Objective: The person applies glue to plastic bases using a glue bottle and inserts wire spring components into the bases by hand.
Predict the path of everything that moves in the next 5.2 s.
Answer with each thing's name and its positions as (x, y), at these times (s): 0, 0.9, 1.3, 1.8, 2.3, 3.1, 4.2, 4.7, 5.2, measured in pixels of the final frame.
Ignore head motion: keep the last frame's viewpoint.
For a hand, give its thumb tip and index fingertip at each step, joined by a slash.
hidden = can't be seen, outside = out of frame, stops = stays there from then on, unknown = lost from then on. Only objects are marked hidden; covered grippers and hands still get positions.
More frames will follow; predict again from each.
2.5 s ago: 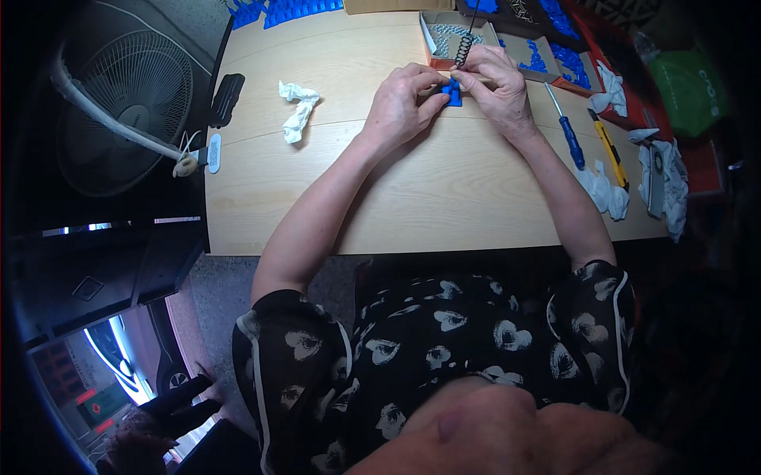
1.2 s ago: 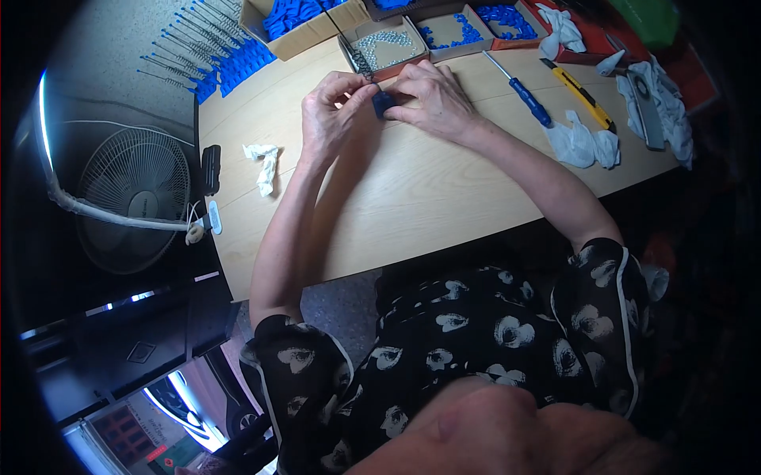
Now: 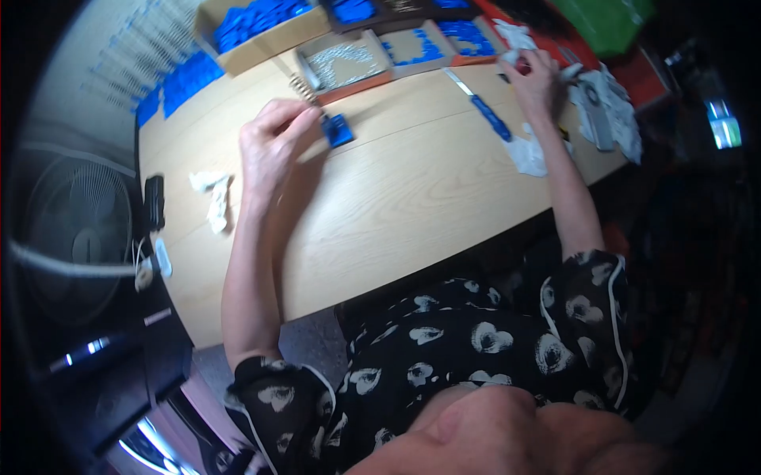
wire spring on blue plastic base: (327, 116) (304, 119) (306, 120) (306, 120) (307, 120) (308, 119) (331, 119) stops
small white glue bottle: (512, 59) (360, 80) (341, 82) (334, 84) (333, 84) (334, 85) (517, 56) (507, 62) (507, 62)
left hand: (314, 114)/(314, 111) (292, 111)/(299, 106) (294, 111)/(301, 108) (294, 112)/(301, 106) (296, 112)/(303, 106) (297, 112)/(304, 105) (325, 118)/(326, 110) stops
right hand: (503, 65)/(516, 55) (378, 66)/(370, 68) (349, 67)/(350, 79) (338, 72)/(342, 78) (338, 74)/(343, 77) (340, 75)/(346, 77) (509, 61)/(519, 48) (403, 80)/(395, 63) (341, 116)/(326, 102)

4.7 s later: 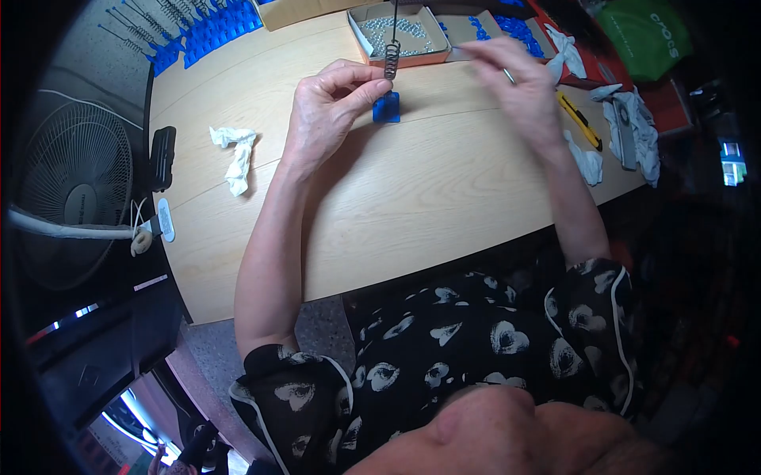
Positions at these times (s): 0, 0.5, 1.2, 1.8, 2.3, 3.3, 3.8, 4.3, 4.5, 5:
wire spring on blue plastic base: (389, 94) (389, 92) (387, 86) (398, 74) outside outside outside outside outside outside
left hand: (386, 87)/(387, 80) (385, 82)/(385, 81) (382, 78)/(387, 74) (389, 100)/(388, 90) (314, 8)/(321, 9) outside outside outside outside outside
right hand: (472, 65)/(465, 47) (398, 88)/(386, 71) (395, 86)/(390, 73) (406, 67)/(400, 62) outside outside outside outside outside outside

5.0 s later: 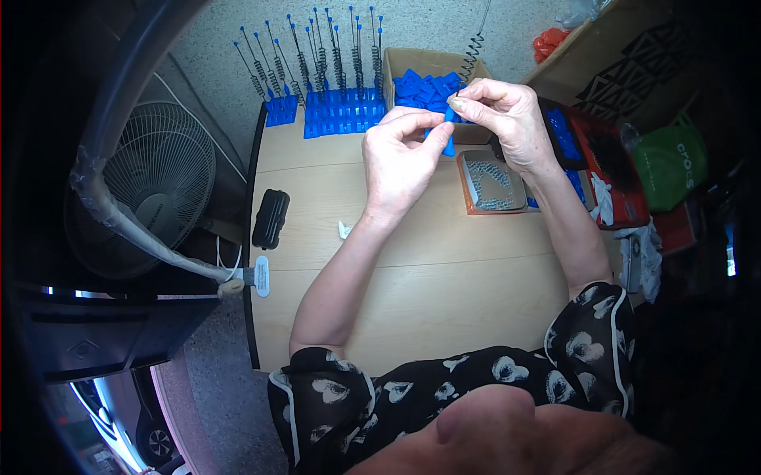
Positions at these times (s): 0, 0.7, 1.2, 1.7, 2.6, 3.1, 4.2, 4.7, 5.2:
wire spring on blue plastic base: (451, 110) (480, 203) (488, 221) (487, 220) (494, 224) (492, 222) (498, 220) (496, 213) (496, 213)
left hand: (449, 129)/(444, 122) (477, 208)/(475, 201) (485, 225)/(481, 219) (479, 281)/(477, 275) outside (469, 394)/(463, 395) (422, 211)/(432, 221) (417, 224)/(432, 217) (423, 220)/(433, 208)
right hand: (458, 107)/(453, 106) (486, 200)/(486, 195) (490, 220)/(491, 215) (488, 222)/(492, 220) (496, 220)/(499, 220) (497, 217)/(500, 215) (507, 217)/(506, 215) (507, 208)/(504, 204) (507, 208)/(505, 205)

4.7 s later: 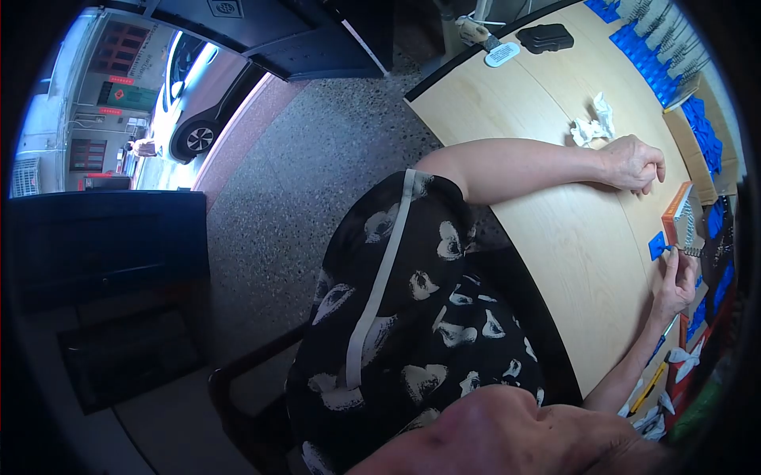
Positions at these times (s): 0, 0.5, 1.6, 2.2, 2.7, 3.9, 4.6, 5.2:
left hand: (647, 168)/(653, 182) (649, 173)/(656, 179) (647, 174)/(653, 180) (647, 174)/(652, 180) (648, 174)/(654, 179) (657, 178)/(658, 180) (657, 179)/(659, 180) (662, 214)/(664, 211)

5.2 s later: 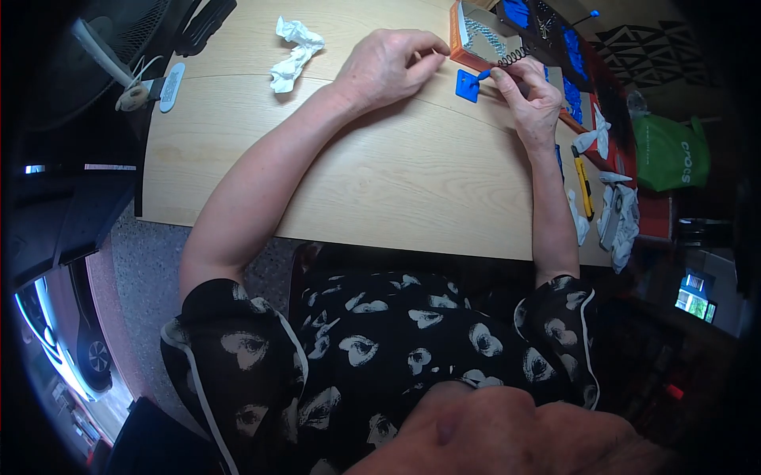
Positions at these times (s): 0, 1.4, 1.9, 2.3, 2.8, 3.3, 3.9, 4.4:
wire spring on blue plastic base: (482, 77) (479, 78) (484, 76) (485, 78) (485, 77) (482, 77) (481, 78) (466, 73)
left hand: (439, 57)/(441, 51) (474, 87)/(464, 67) unknown
right hand: (495, 74)/(495, 69) (486, 75)/(491, 76) (488, 74)/(495, 81) (492, 75)/(498, 83) (489, 74)/(496, 81) (488, 73)/(495, 76) (487, 74)/(494, 76) (486, 63)/(482, 57)

